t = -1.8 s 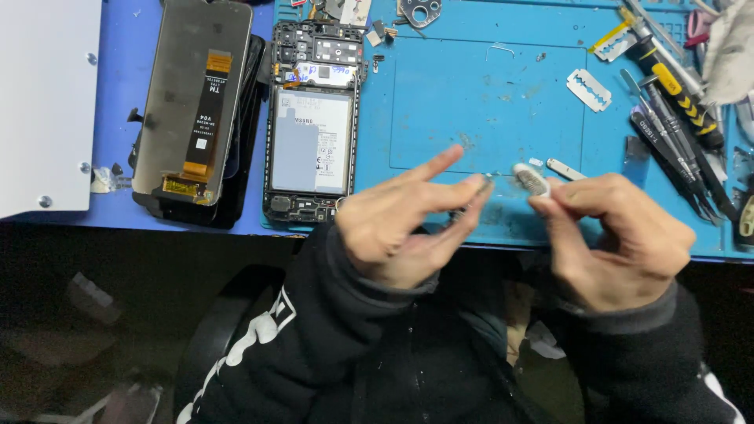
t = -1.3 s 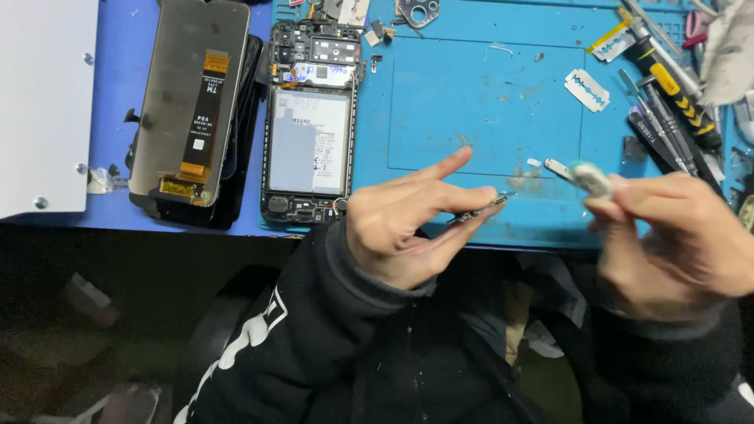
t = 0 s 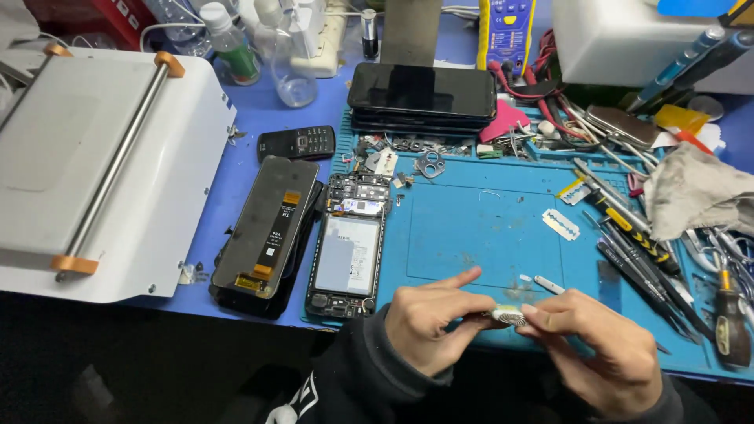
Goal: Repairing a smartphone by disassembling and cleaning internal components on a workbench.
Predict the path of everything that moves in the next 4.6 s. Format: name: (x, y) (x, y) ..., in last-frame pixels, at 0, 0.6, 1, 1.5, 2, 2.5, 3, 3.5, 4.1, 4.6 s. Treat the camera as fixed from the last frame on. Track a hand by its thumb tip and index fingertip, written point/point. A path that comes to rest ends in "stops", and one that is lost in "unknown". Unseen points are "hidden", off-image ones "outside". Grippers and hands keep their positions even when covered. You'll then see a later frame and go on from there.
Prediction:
small white toothbrush head: (508, 316) (502, 316) (521, 311) (517, 313) (503, 317) (494, 318) (492, 317) (536, 318) (514, 308) (506, 302)
left hand: (488, 319)/(494, 307) (486, 319)/(495, 304) (489, 312)/(492, 300) (482, 313)/(490, 302) (482, 316)/(487, 306) (477, 317)/(491, 305) (481, 310)/(486, 298) (492, 309)/(493, 299) (485, 304)/(489, 295) (480, 301)/(484, 290)
right hand: (539, 331)/(535, 316) (535, 330)/(538, 316) (539, 326)/(536, 310) (536, 329)/(535, 314) (534, 328)/(529, 313) (535, 330)/(528, 313) (531, 323)/(526, 307) (554, 324)/(562, 317) (522, 317)/(534, 313) (512, 314)/(530, 317)

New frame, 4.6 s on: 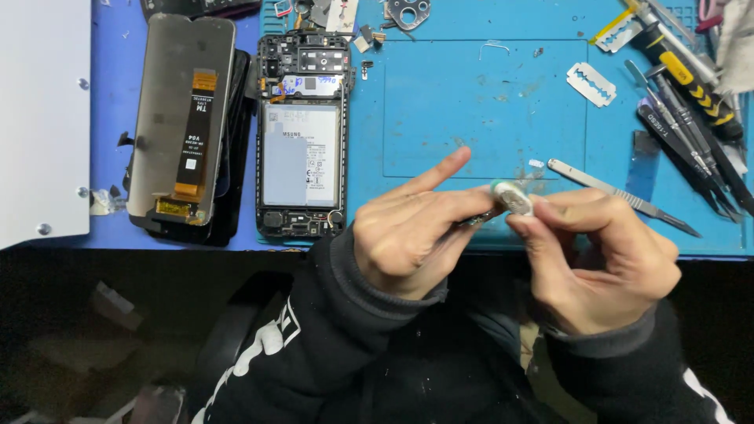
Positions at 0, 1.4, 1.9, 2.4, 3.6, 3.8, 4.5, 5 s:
small white toothbrush head: (512, 198) (499, 192) (559, 209) (503, 192) (508, 155) (515, 163) stops
small dark circuit board: (477, 219) (469, 227) (473, 210) (473, 230) (495, 181) (495, 172) stops
left hand: (479, 202)/(487, 190) (483, 207)/(483, 192) (477, 208)/(478, 189) (475, 212)/(480, 191) (476, 187)/(479, 149) (480, 183)/(477, 153) (470, 180)/(476, 149) (474, 179)/(479, 147)
right hand: (520, 212)/(545, 215) (508, 209)/(530, 209) (555, 223)/(583, 237) (524, 213)/(548, 224) (513, 190)/(513, 163) (517, 197)/(516, 170) stops

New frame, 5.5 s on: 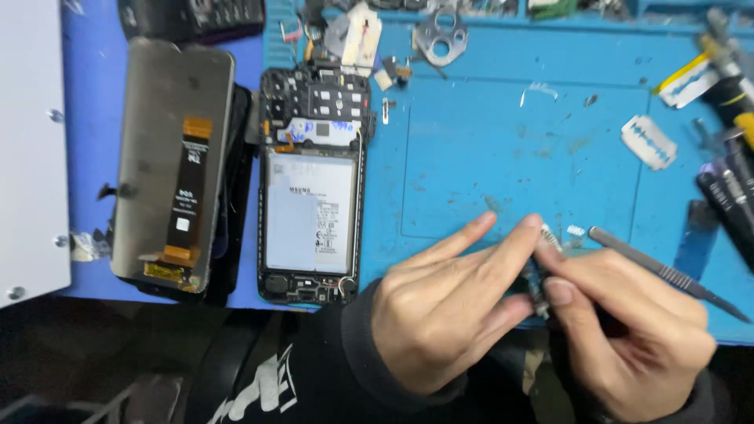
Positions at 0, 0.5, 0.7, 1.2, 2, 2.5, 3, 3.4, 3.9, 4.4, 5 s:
small white toothbrush head: (549, 239) (545, 237) (537, 246) (539, 248) (560, 266) (536, 256) (522, 249) (530, 258) (524, 253) (523, 254) (541, 273)
small dark circuit board: (535, 286) (531, 298) (528, 288) (524, 284) (525, 271) (517, 262) (509, 265) (516, 271) (512, 269) (512, 272) (521, 273)
left hand: (528, 298)/(533, 235) (522, 319)/(542, 245) (524, 316)/(527, 238) (526, 323)/(527, 250) (540, 300)/(510, 236) (525, 288)/(502, 226) (518, 287)/(498, 229) (522, 294)/(500, 233) stops
right hand: (560, 270)/(566, 245) (531, 283)/(541, 253) (542, 282)/(545, 250) (539, 288)/(540, 255) (587, 279)/(604, 267) (556, 274)/(574, 277) (542, 267)/(560, 277) (547, 272)/(565, 281) (545, 275)/(565, 286) (550, 280)/(568, 286) (549, 282)/(570, 287)

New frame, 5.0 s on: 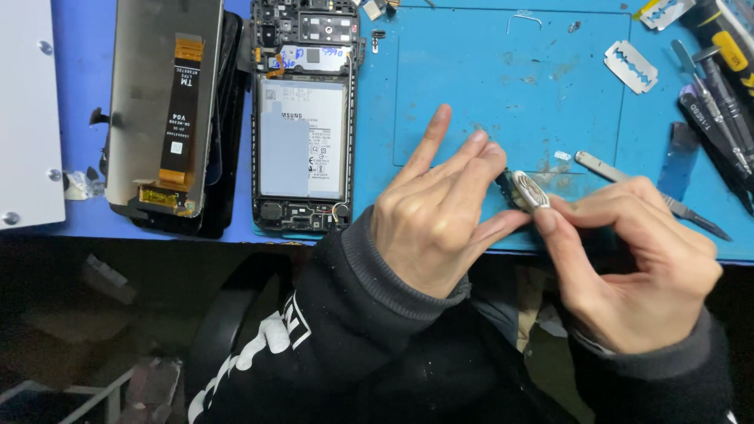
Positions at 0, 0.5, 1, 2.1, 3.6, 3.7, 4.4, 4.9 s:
small white toothbrush head: (530, 191) (544, 195) (517, 175) (528, 191) (590, 175) (547, 173) (529, 175) (532, 172)
left hand: (515, 217)/(491, 152) (520, 220)/(491, 155) (515, 217)/(489, 151) (514, 219)/(489, 153) (529, 224)/(509, 139) (522, 222)/(509, 136) (511, 226)/(505, 129) (517, 228)/(507, 127)
right hand: (537, 200)/(558, 201) (571, 210)/(587, 218) (541, 191)/(555, 193) (540, 199)/(559, 204) (600, 192)/(620, 185) (564, 192)/(563, 186) (534, 203)/(533, 179) (533, 200)/(535, 177)

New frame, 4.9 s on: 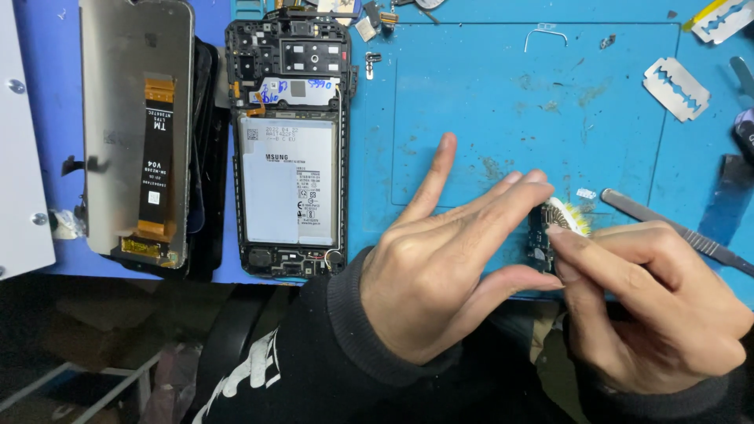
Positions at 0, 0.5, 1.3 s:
small white toothbrush head: (564, 218) (566, 219) (629, 248)
small dark circuit board: (538, 240) (541, 244) (527, 274)
left hand: (545, 291)/(539, 181) (551, 297)/(540, 186) (544, 320)/(530, 241)
right hand: (564, 247)/(569, 227) (568, 252)/(572, 228) (641, 282)/(682, 241)

